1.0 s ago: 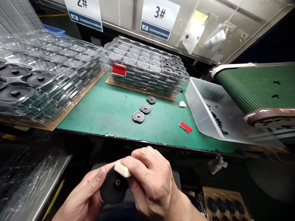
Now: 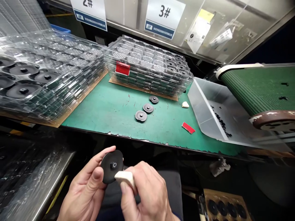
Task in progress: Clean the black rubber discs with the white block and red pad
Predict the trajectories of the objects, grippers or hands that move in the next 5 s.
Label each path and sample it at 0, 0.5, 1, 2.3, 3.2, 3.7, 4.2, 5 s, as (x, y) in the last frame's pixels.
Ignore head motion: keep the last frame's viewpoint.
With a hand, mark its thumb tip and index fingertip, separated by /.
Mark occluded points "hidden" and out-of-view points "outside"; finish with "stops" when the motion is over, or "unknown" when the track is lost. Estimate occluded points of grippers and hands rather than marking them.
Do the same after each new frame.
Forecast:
black rubber disc: (112, 166) (114, 178) (114, 172) (112, 190) (106, 171) (107, 193) (106, 164) (110, 158)
white block: (125, 178) (130, 164) (129, 169) (104, 186) (118, 179) (103, 184) (115, 171) (111, 163)
left hand: (103, 162)/(110, 149) (103, 162)/(118, 155) (105, 157)/(120, 154) (114, 161)/(125, 173) (96, 161)/(109, 150) (108, 165)/(116, 173) (99, 166)/(100, 149) (111, 173)/(108, 149)
right hand: (129, 179)/(124, 179) (135, 168)/(128, 167) (133, 171)/(128, 172) (113, 185)/(111, 180) (125, 177)/(123, 185) (116, 182)/(107, 176) (118, 173)/(120, 186) (115, 169)/(116, 183)

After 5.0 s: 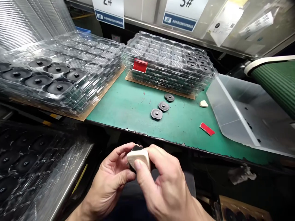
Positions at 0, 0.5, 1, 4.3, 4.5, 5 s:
black rubber disc: (136, 153) (134, 172) (138, 166) hidden hidden hidden
black rubber disc: (157, 114) (157, 114) (157, 114) (157, 114) (159, 115) (148, 132)
white block: (139, 158) (141, 159) (149, 183) (176, 122) (176, 123) (170, 141)
left hand: (138, 169)/(132, 145) (128, 157)/(137, 151) (129, 157)/(133, 147) (126, 138)/(127, 126) (163, 119)/(163, 109) (153, 123)/(153, 134)
right hand: (143, 165)/(145, 178) (149, 163)/(145, 164) (145, 168)/(153, 183) (174, 118)/(177, 116) (174, 119)/(176, 116) unknown

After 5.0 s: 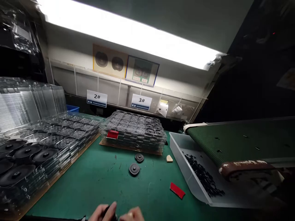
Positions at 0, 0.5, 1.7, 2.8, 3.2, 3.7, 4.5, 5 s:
black rubber disc: (110, 214) outside outside outside outside outside outside outside
left hand: (115, 198)/(117, 215) outside outside outside outside outside outside outside

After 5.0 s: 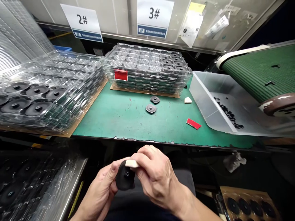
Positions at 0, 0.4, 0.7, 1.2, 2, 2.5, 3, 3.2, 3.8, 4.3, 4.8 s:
black rubber disc: (125, 176) (121, 162) (122, 173) (122, 162) (122, 160) (115, 163) (115, 176) (117, 188) (117, 195) (115, 162) (114, 180)
white block: (132, 164) (132, 170) (134, 170) (132, 171) (124, 165) (129, 166) (125, 166) (120, 173) (110, 184) (116, 170) (119, 166)
left hand: (118, 161)/(130, 161) (114, 162)/(117, 148) (114, 158)/(126, 155) (115, 163)/(115, 150) (121, 170)/(117, 150) (108, 165)/(109, 147) (106, 159)/(121, 158) (117, 164)/(125, 174) (119, 163)/(129, 174) (111, 174)/(108, 152) (108, 163)/(121, 166)
right hand: (136, 163)/(131, 164) (135, 169)/(139, 180) (138, 172)/(137, 178) (133, 168)/(136, 178) (126, 169)/(131, 184) (130, 170)/(135, 185) (128, 172)/(132, 174) (121, 181)/(128, 177) (113, 193)/(119, 178) (117, 174)/(122, 188) (123, 168)/(125, 168)

